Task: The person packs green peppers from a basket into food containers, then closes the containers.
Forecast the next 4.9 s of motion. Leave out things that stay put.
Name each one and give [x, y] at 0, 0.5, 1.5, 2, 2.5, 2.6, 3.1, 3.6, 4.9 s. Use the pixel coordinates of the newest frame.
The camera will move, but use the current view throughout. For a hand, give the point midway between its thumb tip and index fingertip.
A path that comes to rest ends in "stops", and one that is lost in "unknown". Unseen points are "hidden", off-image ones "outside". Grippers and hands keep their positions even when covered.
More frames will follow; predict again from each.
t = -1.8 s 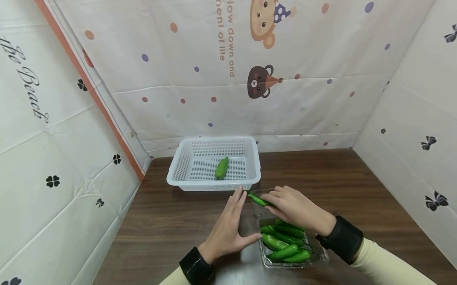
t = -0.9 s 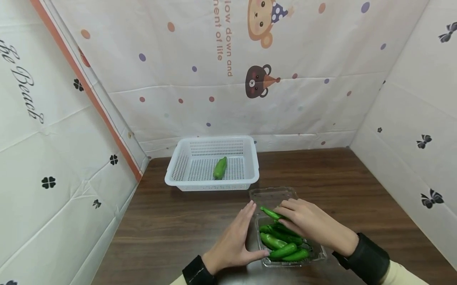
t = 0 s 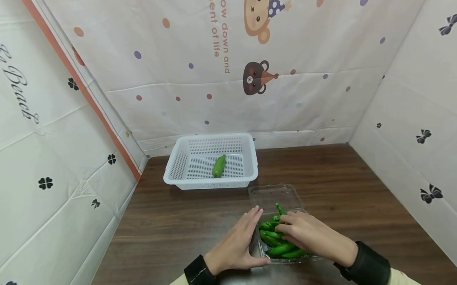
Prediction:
right hand: [282, 240] [281, 244] [282, 245] [269, 222] [237, 171] [232, 165] [220, 155] [220, 158] [215, 170]

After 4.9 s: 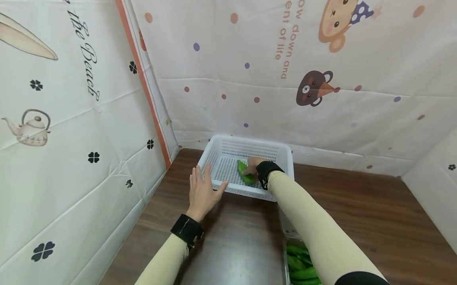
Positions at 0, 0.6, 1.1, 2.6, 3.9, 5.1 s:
large light-green pepper: [245, 173] [243, 173] [244, 167] [293, 190] [340, 254] [348, 274]
left hand: [218, 174] [218, 174] [218, 174] [243, 180] [295, 234] [317, 278]
right hand: [248, 175] [246, 175] [246, 169] [293, 193] [333, 254] [332, 269]

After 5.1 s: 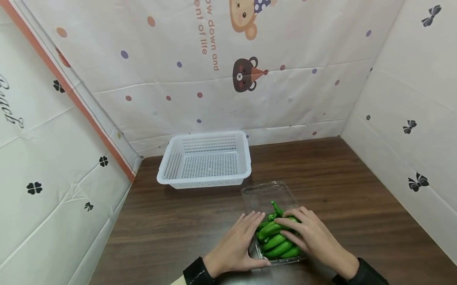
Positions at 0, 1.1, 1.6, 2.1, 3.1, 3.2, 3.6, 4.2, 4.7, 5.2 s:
left hand: [270, 241] [246, 202] [253, 204] [257, 206] [253, 209] [254, 210] [255, 215] [254, 224] [257, 241] [257, 247]
right hand: [280, 230] [303, 197] [303, 203] [309, 205] [313, 214] [312, 213] [311, 211] [314, 229] [313, 246] [309, 252]

